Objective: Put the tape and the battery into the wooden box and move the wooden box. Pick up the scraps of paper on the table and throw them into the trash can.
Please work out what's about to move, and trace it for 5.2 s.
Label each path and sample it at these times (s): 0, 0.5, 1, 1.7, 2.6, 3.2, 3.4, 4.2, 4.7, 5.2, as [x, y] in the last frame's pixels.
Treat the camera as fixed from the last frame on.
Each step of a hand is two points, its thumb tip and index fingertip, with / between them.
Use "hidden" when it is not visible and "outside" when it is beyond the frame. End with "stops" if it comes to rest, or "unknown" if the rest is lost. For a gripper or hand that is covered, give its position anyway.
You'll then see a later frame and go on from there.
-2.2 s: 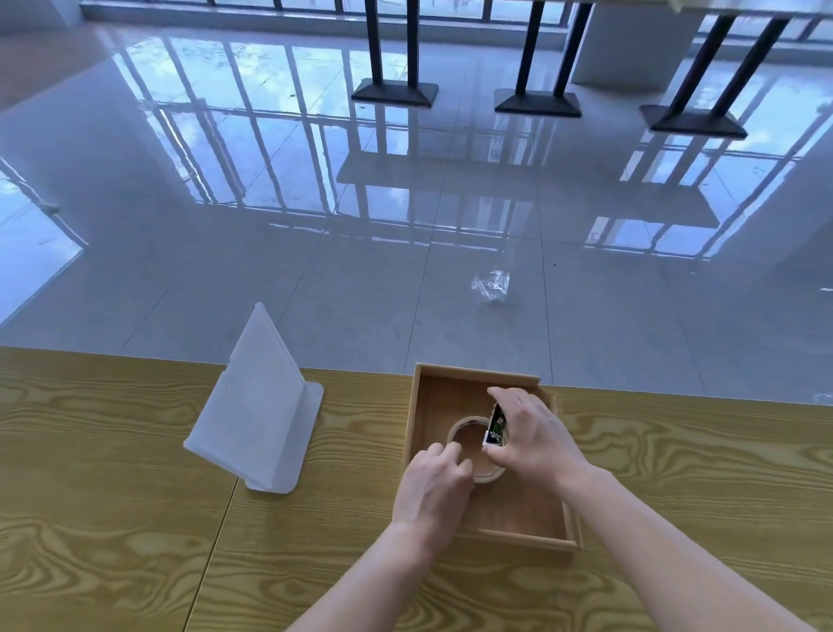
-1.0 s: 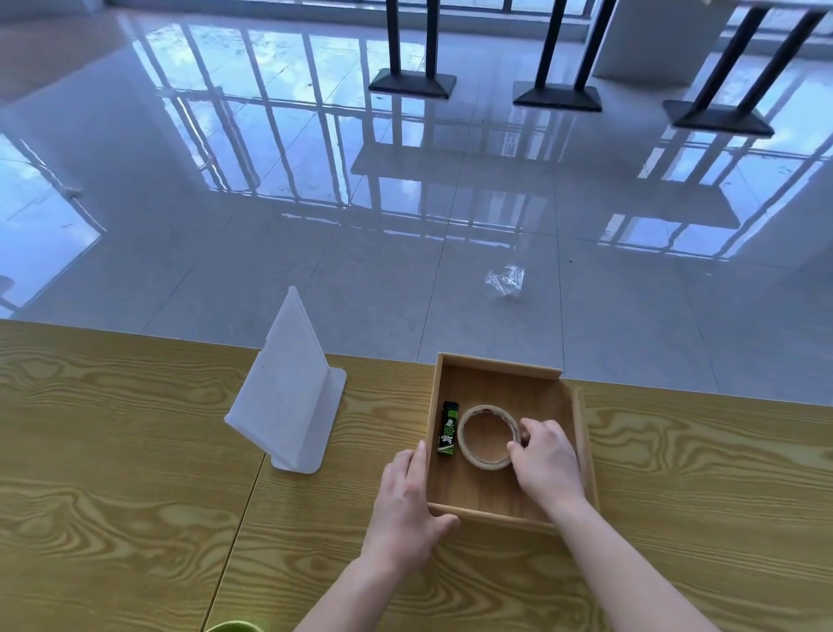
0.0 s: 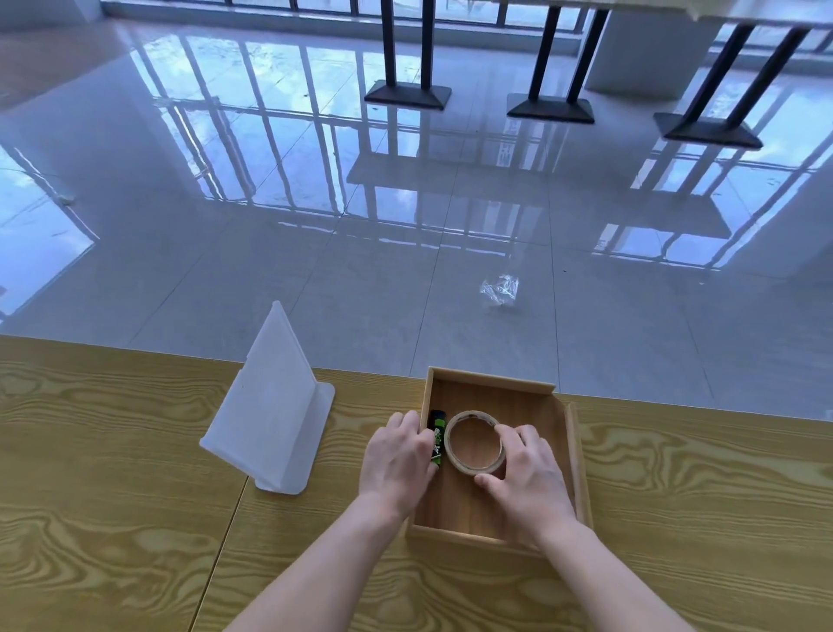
wooden box: [497, 460] [497, 460] [496, 458] [456, 455] [410, 450] [410, 451] [410, 450] [410, 447] [398, 433] [398, 433]
roll of tape: [475, 443] [474, 411] [385, 408] stops
black and green battery pack: [436, 437] [439, 402] [347, 406] stops
left hand: [436, 460]/[427, 449] [436, 424]/[431, 418] [450, 505]/[409, 443] [388, 528]/[356, 473] [329, 535]/[301, 487] [327, 532]/[297, 487] [328, 532]/[298, 487] [335, 532]/[301, 480] [357, 531]/[331, 475] [466, 566]/[442, 488]
right hand: [476, 471]/[496, 422] [476, 436]/[497, 394] [558, 483]/[576, 447] [533, 474]/[544, 455] [478, 472]/[493, 447] [474, 476]/[488, 452] [474, 476]/[489, 453] [473, 479]/[491, 450] [478, 494]/[498, 458] [563, 554]/[581, 502]

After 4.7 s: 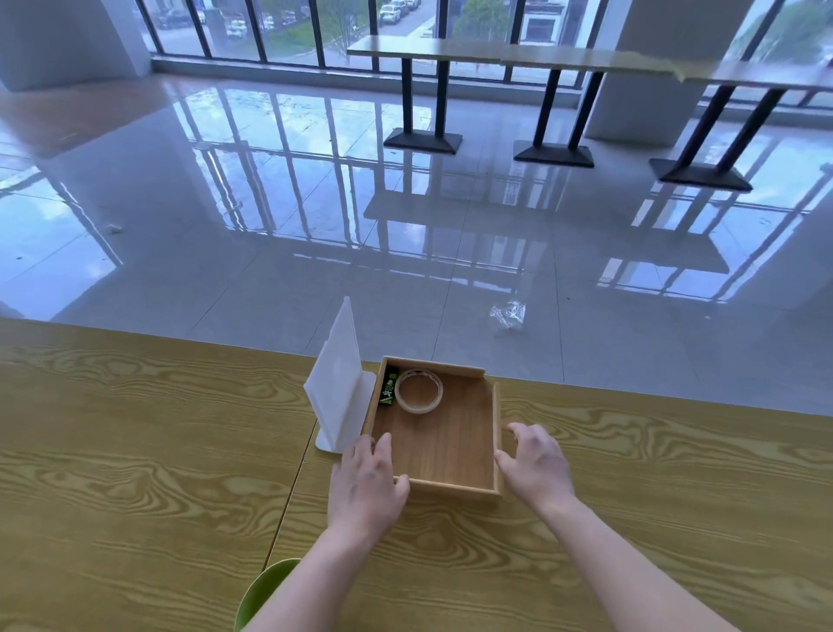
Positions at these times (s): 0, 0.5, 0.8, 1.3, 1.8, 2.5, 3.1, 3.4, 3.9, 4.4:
left hand: [406, 466]/[385, 427] [492, 482]/[473, 429] [563, 524]/[550, 460] outside/[716, 605] outside outside outside outside outside outside
right hand: [497, 447]/[512, 423] [563, 479]/[577, 448] [635, 519]/[649, 486] outside outside outside outside outside outside outside

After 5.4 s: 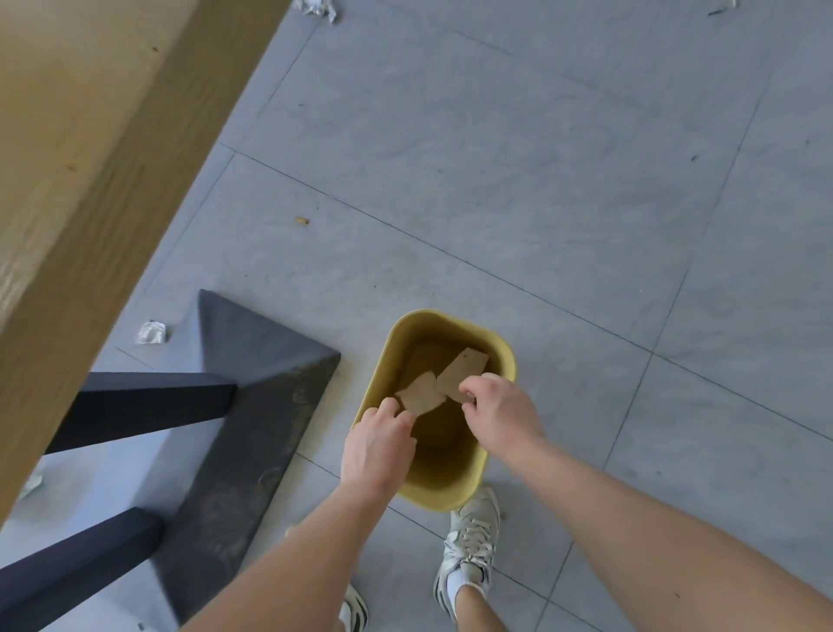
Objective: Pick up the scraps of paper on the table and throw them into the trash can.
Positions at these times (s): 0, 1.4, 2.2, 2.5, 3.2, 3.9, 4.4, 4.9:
white paper scrap: [420, 394] [431, 369] stops
white paper scrap: outside outside outside outside outside hidden hidden [321, 553]
printed white paper scrap: outside outside outside outside outside hidden hidden [581, 487]

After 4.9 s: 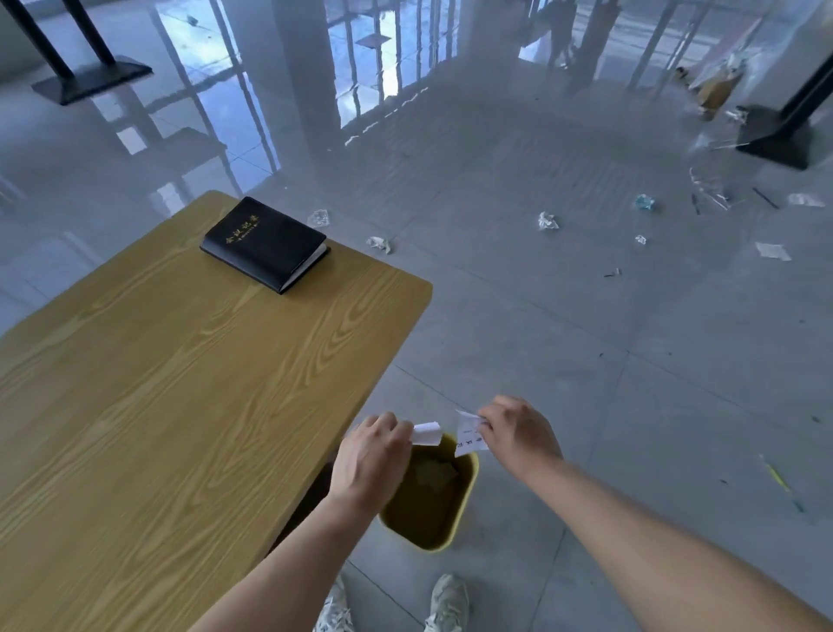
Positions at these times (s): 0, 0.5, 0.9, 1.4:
white paper scrap: [426, 434] [424, 495] [415, 496] [421, 501]
printed white paper scrap: [470, 434] [457, 479] [443, 482] [440, 484]
left hand: [404, 445]/[407, 442] [410, 494]/[411, 495] [404, 489]/[404, 493] [407, 498]/[410, 500]
right hand: [482, 417]/[489, 429] [470, 462]/[470, 472] [451, 467]/[452, 472] [451, 472]/[451, 476]

